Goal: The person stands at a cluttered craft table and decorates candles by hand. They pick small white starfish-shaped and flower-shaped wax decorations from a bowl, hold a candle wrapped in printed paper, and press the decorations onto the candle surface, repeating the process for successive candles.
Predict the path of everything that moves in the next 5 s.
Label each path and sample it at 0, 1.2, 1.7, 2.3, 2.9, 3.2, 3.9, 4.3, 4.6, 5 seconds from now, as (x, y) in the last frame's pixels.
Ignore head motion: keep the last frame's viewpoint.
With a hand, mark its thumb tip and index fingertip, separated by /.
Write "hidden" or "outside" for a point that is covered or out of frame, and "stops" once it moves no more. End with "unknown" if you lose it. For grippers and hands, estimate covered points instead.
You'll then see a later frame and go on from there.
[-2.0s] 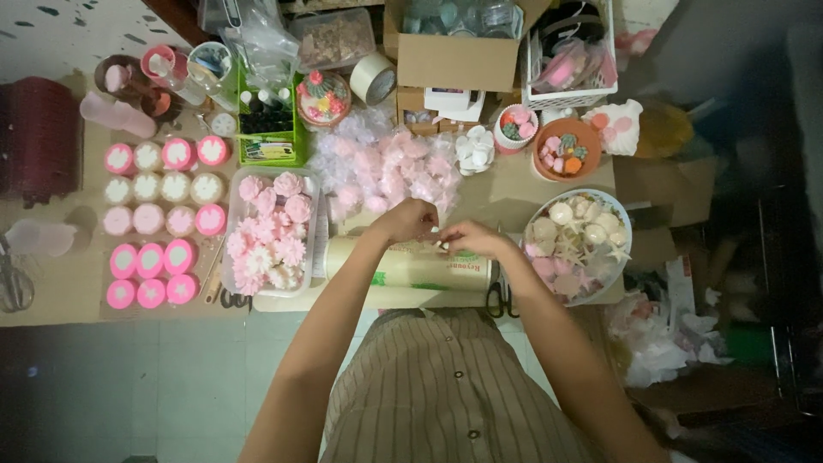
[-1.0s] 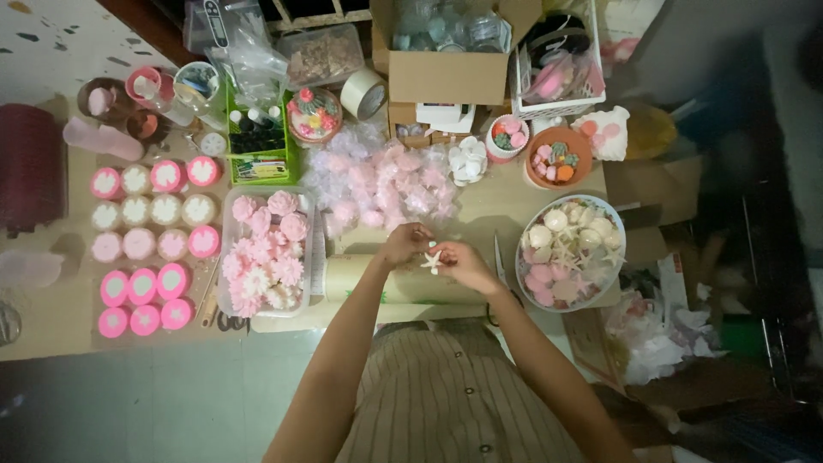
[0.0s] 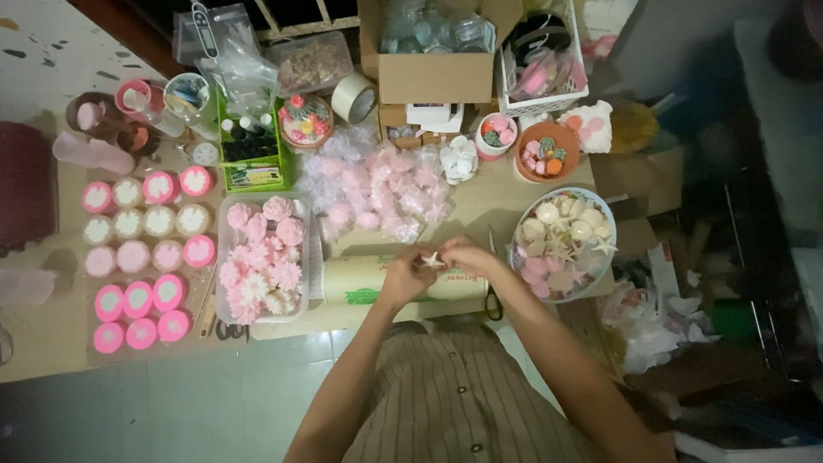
white wax starfish: (431, 261) (435, 252) (435, 247) (430, 245) (429, 246) (429, 246) (438, 228) (458, 243) (472, 249) (481, 274)
large black-handled scissors: (492, 283) (511, 334) (474, 324) (498, 288) (465, 298) (441, 299) (506, 298) (505, 289) (518, 319) (518, 319)
left hand: (432, 274)/(429, 255) (433, 257)/(432, 254) (429, 253)/(428, 251) (426, 250)/(429, 247) (428, 248)/(431, 245) (427, 248)/(428, 245) (430, 226)/(432, 227) (447, 239)/(447, 242) (458, 247)/(461, 245) (471, 273)/(481, 268)
right hand: (446, 261)/(441, 261) (530, 347)/(517, 342) (494, 320)/(473, 338) (508, 315)/(520, 283) (486, 321)/(483, 292) (459, 318)/(455, 287) (498, 315)/(517, 300) (503, 286)/(513, 277) (493, 286)/(493, 264) (496, 274)/(500, 271)

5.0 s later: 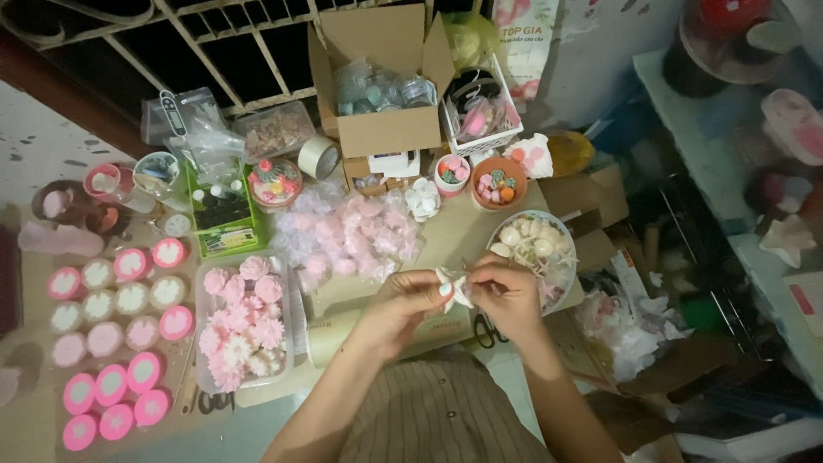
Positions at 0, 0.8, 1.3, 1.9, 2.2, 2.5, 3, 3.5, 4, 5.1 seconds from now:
white wax starfish: (453, 288) (449, 319) (443, 315) (440, 320) (438, 319) (439, 313) (433, 322) (427, 316) (437, 320) (440, 334)
left hand: (443, 288)/(451, 282) (440, 326)/(453, 309) (437, 318)/(441, 309) (435, 323)/(441, 310) (438, 325)/(444, 312) (441, 321)/(444, 306) (435, 324)/(434, 316) (429, 327)/(426, 312) (438, 333)/(439, 320) (436, 333)/(427, 301)
right hand: (466, 287)/(469, 284) (461, 312)/(482, 308) (474, 316)/(457, 306) (478, 309)/(473, 306) (476, 299)/(474, 300) (452, 310)/(449, 302) (445, 324)/(440, 312) (464, 320)/(451, 310) (457, 323)/(452, 318) (444, 330)/(439, 323)

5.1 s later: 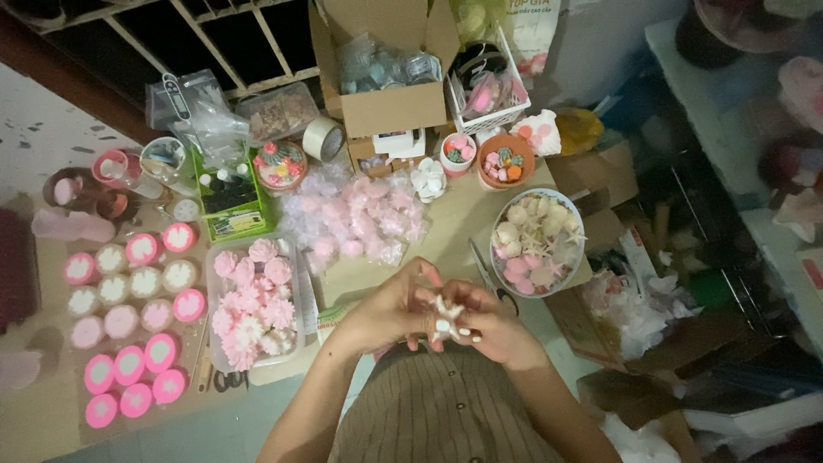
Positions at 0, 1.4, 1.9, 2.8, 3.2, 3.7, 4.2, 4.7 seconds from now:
white wax starfish: (447, 315) (453, 300) (455, 302) (454, 302) (500, 292) (574, 252) hidden hidden
left hand: (444, 315)/(435, 282) (447, 312)/(452, 295) (455, 311)/(457, 295) (458, 309)/(461, 297) (482, 308)/(481, 298) (336, 301)/(336, 294) (322, 322)/(307, 315) (319, 308)/(307, 306)
right hand: (452, 311)/(447, 304) (473, 300)/(465, 293) (473, 289)/(460, 286) (486, 312)/(478, 309) (516, 298)/(513, 290) (580, 249)/(584, 248) (523, 282)/(521, 284) (472, 291)/(473, 269)

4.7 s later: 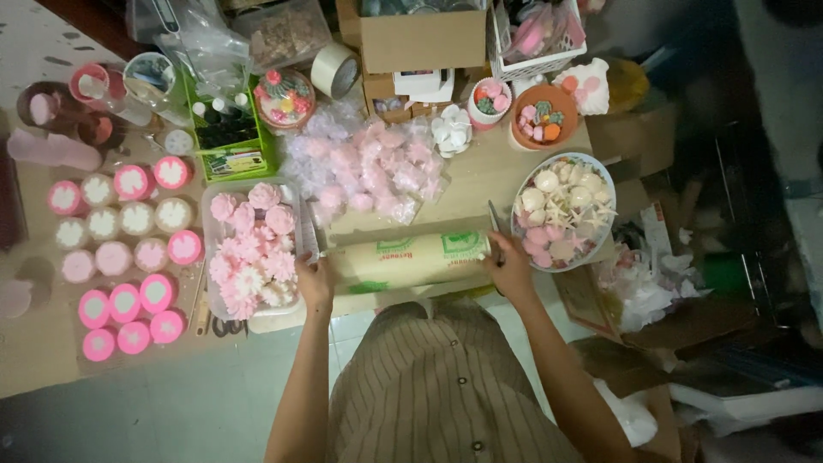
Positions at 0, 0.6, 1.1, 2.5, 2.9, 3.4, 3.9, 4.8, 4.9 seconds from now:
white wax starfish: hidden hidden hidden (565, 217) (560, 220) (489, 201) (449, 206) (444, 217) (443, 217)
left hand: (322, 257)/(309, 254) (323, 262)/(328, 266) (327, 282)/(335, 293) (457, 208)/(463, 200) (449, 201)/(454, 194) (447, 202)/(452, 196) (445, 200)/(450, 194) (439, 201)/(439, 191) (438, 206)/(440, 196)
right hand: (486, 256)/(489, 231) (474, 233)/(470, 228) (474, 227)/(469, 224) (559, 224)/(564, 218) (553, 227)/(563, 225) (495, 210)/(494, 196) (454, 216)/(440, 209) (450, 222)/(442, 204) (449, 223)/(441, 209)

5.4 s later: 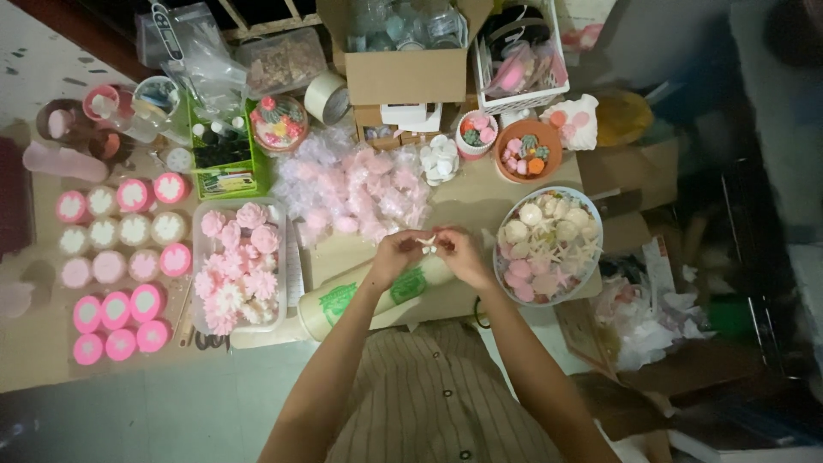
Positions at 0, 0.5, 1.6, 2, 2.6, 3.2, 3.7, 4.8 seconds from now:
white wax starfish: (427, 243) (425, 245) (423, 249) (422, 241) (425, 216) (445, 195) (473, 194) (465, 252)
large black-handled scissors: (482, 293) (482, 293) (476, 285) (476, 291) (440, 304) (452, 298) stops
left hand: (422, 250)/(429, 235) (419, 248)/(423, 238) (418, 251)/(426, 244) (415, 247)/(424, 239) (418, 221)/(424, 210) (433, 202)/(453, 196) (456, 196)/(473, 186) (454, 257)/(466, 244)
right hand: (436, 246)/(436, 242) (477, 260)/(479, 255) (502, 300)/(498, 271) (501, 298)/(496, 276) (455, 312)/(457, 280) (518, 329)/(522, 329) unknown

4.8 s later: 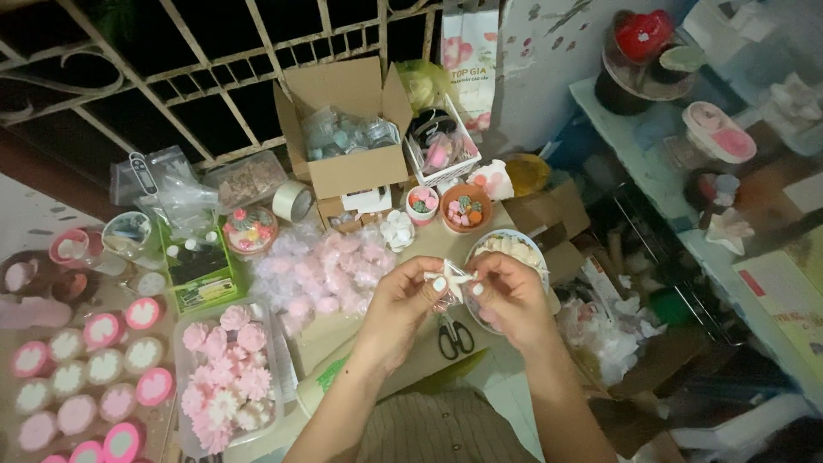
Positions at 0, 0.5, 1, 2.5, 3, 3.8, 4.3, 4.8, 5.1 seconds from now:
white wax starfish: (450, 279) (466, 304) (467, 338) (403, 355) outside outside outside (332, 428) (348, 444)
left hand: (443, 282)/(449, 272) (456, 299)/(464, 289) (460, 328)/(467, 319) (395, 372)/(407, 352) outside outside outside outside/(313, 380) outside/(323, 401)
right hand: (474, 288)/(478, 283) (479, 298)/(490, 289) (475, 323)/(494, 307) (437, 368)/(431, 363) outside outside outside (357, 447)/(363, 429) outside/(384, 449)

